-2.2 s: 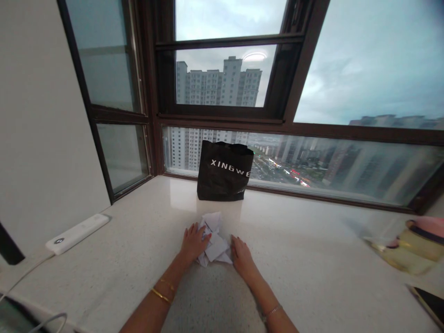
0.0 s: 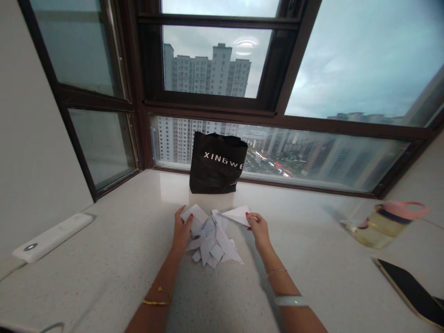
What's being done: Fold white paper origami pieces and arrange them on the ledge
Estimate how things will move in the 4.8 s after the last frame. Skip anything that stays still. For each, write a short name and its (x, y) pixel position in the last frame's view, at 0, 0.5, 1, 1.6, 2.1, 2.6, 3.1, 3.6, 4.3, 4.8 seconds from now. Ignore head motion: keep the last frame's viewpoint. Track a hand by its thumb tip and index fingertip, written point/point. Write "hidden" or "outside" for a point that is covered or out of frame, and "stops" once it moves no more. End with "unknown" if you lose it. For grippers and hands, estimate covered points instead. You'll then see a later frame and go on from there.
square folded white paper: (195, 217) (192, 217) (195, 219) (213, 227) (217, 228) (201, 217) (199, 214) (202, 217) (221, 243) (220, 239)
square folded white paper: hidden hidden hidden hidden hidden hidden (214, 248) (225, 235) hidden hidden
white paper heart: (237, 215) (251, 228) stops
left hand: (193, 215)/(184, 207) (188, 214)/(188, 210) (192, 216)/(192, 211) (212, 230)/(210, 216) (213, 236)/(217, 217) (197, 215)/(188, 204) (198, 216)/(194, 206) (202, 219)/(198, 207) (222, 239)/(222, 221) (219, 233)/(222, 226)
right hand: (246, 215)/(245, 219) (221, 235)/(222, 223) (220, 245)/(220, 237) (234, 227)/(228, 224) (224, 237)/(217, 234) (218, 243)/(217, 238) (219, 263)/(213, 259) (238, 227)/(234, 220) (230, 232)/(226, 230) (224, 233)/(221, 232)

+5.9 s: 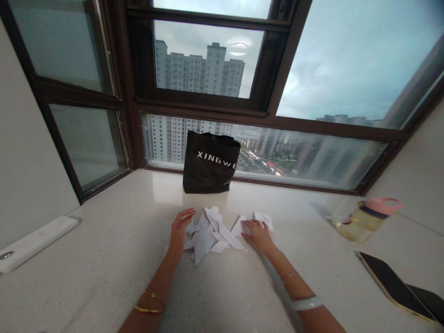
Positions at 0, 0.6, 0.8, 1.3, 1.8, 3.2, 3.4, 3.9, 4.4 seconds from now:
white paper heart: (241, 227) (240, 228) (228, 212) (225, 208) (227, 208) (213, 226) (214, 231) stops
white paper heart: (203, 240) (203, 240) (203, 240) (201, 239) (195, 236) stops
right hand: (245, 229)/(243, 223) (249, 231)/(244, 230) (238, 229)/(231, 222) (223, 217)/(223, 212) (228, 216)/(227, 216) (217, 231)/(220, 234) (211, 239)/(213, 237) (212, 244)/(214, 220) (217, 238)/(223, 214)

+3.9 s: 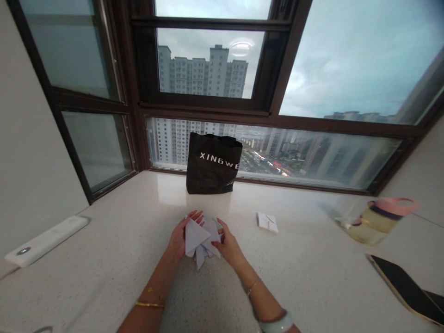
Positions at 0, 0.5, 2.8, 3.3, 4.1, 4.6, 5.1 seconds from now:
white paper heart: (214, 229) (217, 229) (218, 221) (220, 226) (182, 204) (188, 206) (196, 208)
white paper heart: hidden hidden hidden hidden (216, 246) (216, 249) (224, 234)
left hand: (191, 217)/(195, 212) (192, 218)/(196, 214) (209, 223)/(210, 218) (208, 225)/(212, 223) (180, 210)/(188, 222) (186, 211)/(191, 224) (191, 213)/(201, 222)
right hand: (215, 244)/(217, 220) (220, 238)/(225, 215) (220, 227)/(220, 232) (225, 225)/(223, 230) (221, 240)/(222, 234) (217, 245)/(219, 232) (228, 223)/(229, 227)

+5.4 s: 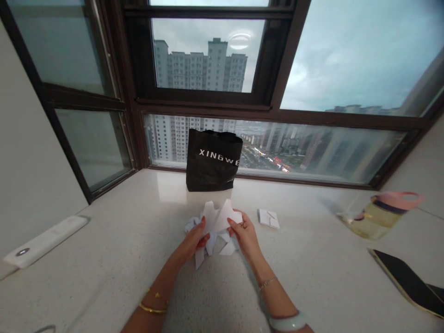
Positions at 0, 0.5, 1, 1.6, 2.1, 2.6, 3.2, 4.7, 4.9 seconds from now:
white paper heart: (209, 216) (218, 221) (219, 221) (227, 235) (249, 276) (275, 234) stops
white paper boat: hidden hidden hidden hidden hidden hidden hidden (212, 221) (202, 221)
left hand: (205, 218)/(210, 233) (212, 224)/(216, 240) (216, 226)/(219, 238) (224, 242)/(217, 262) (245, 287)/(231, 304) (234, 249)/(240, 261) (196, 214)/(202, 216) (217, 229)/(213, 217) (201, 217)/(203, 212)
right hand: (230, 220)/(232, 211) (221, 225)/(222, 215) (219, 227)/(221, 217) (230, 236)/(228, 236) (251, 275)/(245, 274) (281, 234)/(286, 241) (250, 228)/(255, 218) (220, 232)/(218, 232) (220, 234)/(214, 226)

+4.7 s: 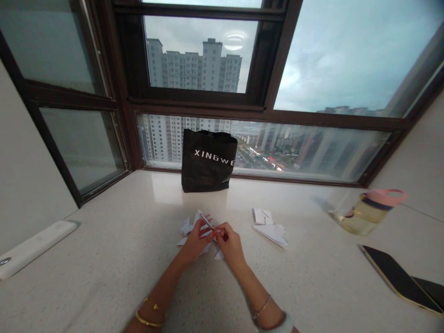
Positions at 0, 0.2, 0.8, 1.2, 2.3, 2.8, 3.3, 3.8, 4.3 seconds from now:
white paper boat: (207, 222) (197, 223) (187, 217) (182, 216) (208, 226) (205, 227) (196, 223) (177, 217) (180, 218)
white paper boat: hidden (201, 243) (198, 239) (212, 230) hidden hidden hidden hidden hidden
white paper boat: hidden hidden hidden hidden hidden hidden (212, 237) (200, 233) (204, 237)
left hand: (212, 230)/(209, 218) (196, 219)/(198, 213) (186, 215)/(186, 206) (182, 214)/(182, 206) (206, 226)/(206, 217) (206, 225)/(207, 217) (195, 219)/(196, 214) (177, 213)/(176, 206) (180, 214)/(179, 207)
right hand: (216, 233)/(214, 233) (215, 235)/(209, 227) (203, 247)/(208, 233) (221, 225)/(220, 229) (221, 222)/(223, 233) (212, 228)/(214, 235) (216, 227)/(219, 225) (214, 241)/(213, 239) (218, 238)/(215, 235)

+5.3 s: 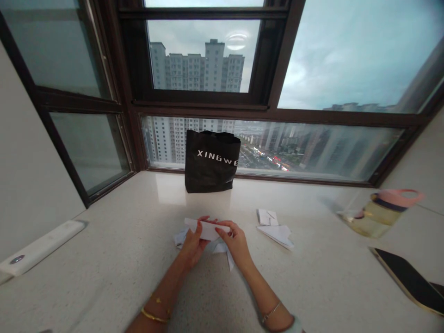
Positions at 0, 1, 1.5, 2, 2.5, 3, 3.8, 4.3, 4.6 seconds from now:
white paper boat: (207, 229) (254, 281) (278, 252) (281, 254) stops
white paper ninja star: (225, 252) (225, 252) (225, 252) (227, 253) (217, 224) (218, 229) (214, 239) (216, 236) (215, 234)
white paper ninja star: hidden (184, 239) (184, 238) (184, 237) (203, 223) (208, 229) hidden hidden hidden
left hand: (200, 222)/(206, 218) (244, 279)/(238, 274) (200, 231)/(200, 235) (187, 239)/(180, 234) (205, 226)/(200, 220) (207, 225)/(208, 223) (209, 226)/(211, 219) (216, 235)/(216, 223) (213, 233)/(208, 216)
right hand: (218, 229)/(218, 225) (260, 277)/(259, 281) (293, 257)/(292, 251) (231, 253)/(233, 241) (227, 224)/(223, 225) (227, 223)/(224, 218) (213, 236)/(212, 228) (215, 234)/(217, 223) (216, 233)/(217, 226)

